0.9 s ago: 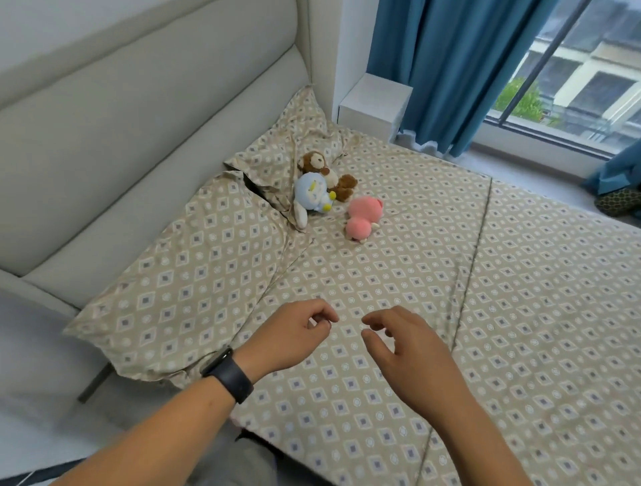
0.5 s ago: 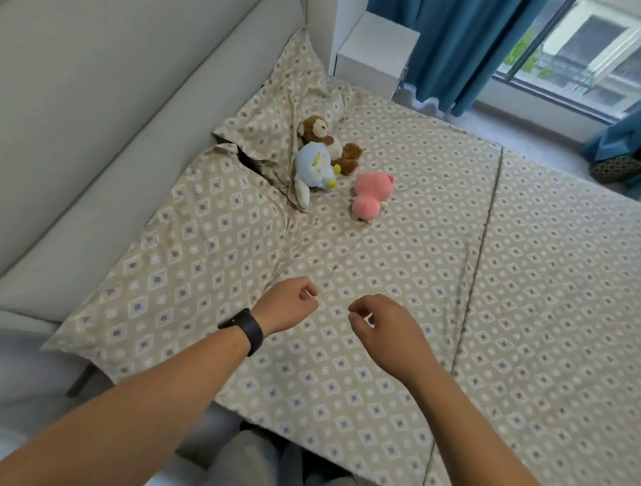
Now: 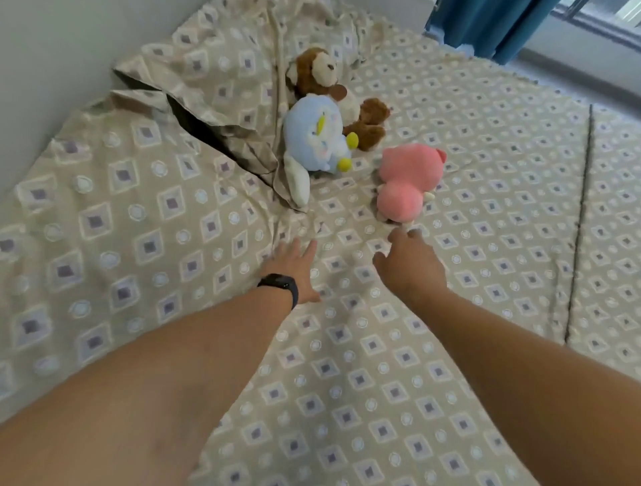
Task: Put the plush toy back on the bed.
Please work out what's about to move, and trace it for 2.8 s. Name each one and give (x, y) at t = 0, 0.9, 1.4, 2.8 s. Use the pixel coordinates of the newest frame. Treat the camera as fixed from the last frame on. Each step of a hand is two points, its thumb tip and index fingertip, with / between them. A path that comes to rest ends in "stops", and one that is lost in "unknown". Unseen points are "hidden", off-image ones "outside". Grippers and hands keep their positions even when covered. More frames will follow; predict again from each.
pink plush bear: (409, 178) (401, 178) (358, 217) (263, 212)
left hand: (321, 296)/(314, 236) (308, 289)/(323, 230) (274, 297)/(270, 267) (267, 225)/(235, 201)
right hand: (381, 251)/(393, 236) (380, 211)/(377, 200) (350, 253)/(341, 231) (324, 253)/(330, 240)

